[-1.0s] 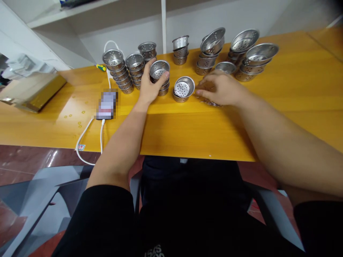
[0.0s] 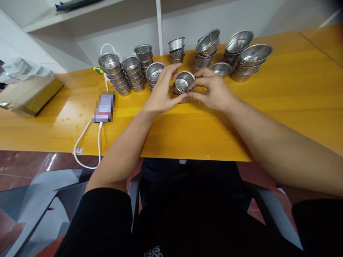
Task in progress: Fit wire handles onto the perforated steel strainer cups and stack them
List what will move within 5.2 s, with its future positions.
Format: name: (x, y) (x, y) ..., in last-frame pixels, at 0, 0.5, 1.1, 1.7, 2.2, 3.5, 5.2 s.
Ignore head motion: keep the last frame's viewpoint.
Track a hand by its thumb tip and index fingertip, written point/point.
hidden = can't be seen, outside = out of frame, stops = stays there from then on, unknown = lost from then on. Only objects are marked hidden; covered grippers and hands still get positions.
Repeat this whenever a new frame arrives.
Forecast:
perforated steel strainer cup: (184, 81) (183, 82) (179, 80) (178, 80) (178, 82) (154, 67) (149, 71)
left hand: (184, 95)/(181, 62) (186, 98)/(183, 66) (184, 95)/(179, 64) (183, 93)/(187, 63) (185, 96)/(185, 67) (167, 83)/(149, 61) (169, 89)/(163, 71)
right hand: (185, 94)/(185, 93) (185, 97)/(180, 90) (190, 87)/(185, 67) (185, 89)/(180, 86) (183, 91)/(182, 88) (192, 87)/(190, 73) (151, 88)/(143, 69)

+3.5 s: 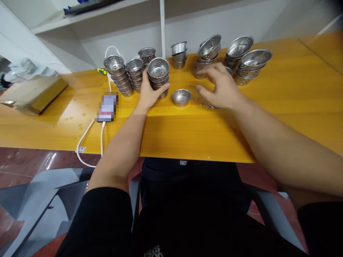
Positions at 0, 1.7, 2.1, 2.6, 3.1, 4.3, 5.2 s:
stack of steel strainer cups: (160, 84) (155, 86) (157, 79) (155, 77) stops
perforated steel strainer cup: (158, 69) (152, 74) (155, 67) (152, 62) stops
perforated steel strainer cup: (181, 98) (181, 98) (181, 98) (181, 97) (185, 84) (179, 94) (179, 93)
left hand: (170, 85)/(153, 63) (172, 91)/(166, 73) (166, 90)/(154, 76) (167, 86)/(159, 88) (189, 96)/(181, 73) (182, 106)/(182, 89) (182, 104)/(182, 86)
right hand: (194, 89)/(192, 75) (154, 89)/(147, 71) (170, 83)/(166, 54) (185, 105)/(183, 102) (188, 91)/(188, 89) (184, 104)/(184, 102) (178, 104)/(185, 100)

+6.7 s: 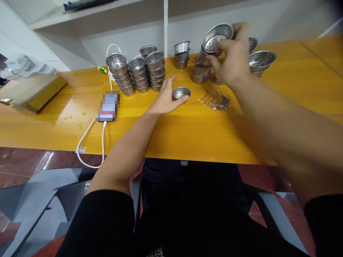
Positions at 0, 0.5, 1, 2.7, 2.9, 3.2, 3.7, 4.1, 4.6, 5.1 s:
perforated steel strainer cup: (217, 39) (189, 78) (188, 81) (169, 82) (167, 79) (170, 77) (184, 82) (186, 84) (181, 80) (186, 81)
perforated steel strainer cup: (206, 56) (181, 89) (177, 90) (195, 78) (186, 88) (186, 90) (188, 91) (190, 91) (194, 92) (194, 92)
left hand: (187, 98)/(177, 76) (190, 97)/(186, 63) (188, 100)/(185, 71) (177, 95)/(167, 63) (175, 89)/(166, 60) (178, 90)/(166, 59) (188, 99)/(184, 70) (190, 101)/(189, 70) (185, 95)/(180, 68) (185, 94)/(180, 76)
right hand: (204, 60)/(208, 57) (182, 97)/(185, 90) (195, 96)/(191, 93) (193, 88)/(190, 89) (184, 95)/(182, 96) (181, 97)/(181, 99) (190, 98)/(181, 86) (188, 98)/(184, 87) (199, 83)/(197, 75) (198, 92)/(197, 79)

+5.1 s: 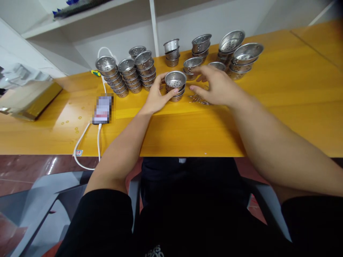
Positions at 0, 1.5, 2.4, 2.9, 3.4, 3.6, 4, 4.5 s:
perforated steel strainer cup: (178, 92) (178, 92) (178, 92) (178, 92) (178, 92) (178, 92) (175, 93) (173, 87)
perforated steel strainer cup: (217, 67) (209, 52) (175, 80) (175, 78) (172, 73) (175, 72) (175, 75) (172, 71)
left hand: (176, 93)/(171, 75) (179, 93)/(168, 62) (182, 94)/(181, 63) (181, 94)/(177, 63) (174, 84)/(166, 65) (175, 85)/(169, 67) (178, 84)/(173, 74) (175, 92)/(166, 75)
right hand: (188, 89)/(186, 77) (203, 64)/(201, 66) (183, 89)/(173, 80) (182, 90)/(174, 81) (194, 97)/(198, 96) (192, 89)/(193, 79) (176, 95)/(172, 73) (190, 77)/(190, 57)

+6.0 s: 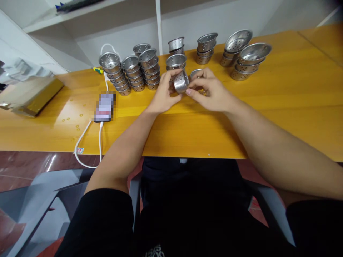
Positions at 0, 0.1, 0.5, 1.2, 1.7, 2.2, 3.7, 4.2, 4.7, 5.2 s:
perforated steel strainer cup: (181, 82) (180, 82) (181, 85) (178, 82) (182, 83) (200, 51) (167, 48) stops
perforated steel strainer cup: (176, 44) (176, 44) (176, 44) (176, 44) (176, 44) (176, 44) (176, 44) (183, 50) (189, 55) (175, 83)
perforated steel strainer cup: (176, 51) (176, 51) (176, 51) (176, 51) (176, 51) (176, 51) (176, 51) (182, 59) (187, 65) (174, 93)
perforated steel strainer cup: (177, 59) (177, 59) (177, 59) (177, 59) (177, 59) (177, 59) (177, 59) (182, 66) (185, 72) (175, 101)
left hand: (186, 94)/(182, 71) (184, 94)/(182, 71) (186, 94)/(184, 75) (185, 94)/(176, 74) (186, 94)/(181, 76) (178, 96)/(177, 83) (178, 98)/(178, 90) (178, 99)/(178, 92) (178, 98)/(178, 90) (185, 95)/(176, 75)
right hand: (184, 93)/(180, 91) (185, 91)/(182, 89) (187, 93)/(186, 93) (191, 91)/(196, 92) (188, 98)/(188, 83) (196, 64)/(197, 69) (188, 43)/(188, 19) (179, 64)/(178, 50) (187, 70)/(192, 63) (182, 98)/(183, 91)

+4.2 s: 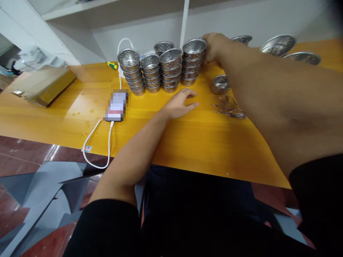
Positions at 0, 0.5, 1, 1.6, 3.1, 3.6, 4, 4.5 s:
perforated steel strainer cup: (213, 51) (217, 57) (201, 89) (210, 87) hidden (207, 82) (218, 80) (216, 86)
perforated steel strainer cup: (211, 61) (213, 68) (197, 100) hidden (198, 99) (198, 99) (199, 96) (200, 86)
perforated steel strainer cup: (206, 68) (209, 75) (198, 108) (205, 110) stops
left hand: (196, 105)/(197, 96) (195, 103)/(196, 94) (207, 103)/(199, 79) (209, 101)/(207, 71) unknown
right hand: (200, 65)/(202, 49) (210, 73)/(216, 66) (203, 105)/(206, 97) (217, 84)/(212, 82) (244, 104)/(248, 101) (216, 92)/(211, 85) (215, 82)/(220, 83) (215, 89)/(206, 81)

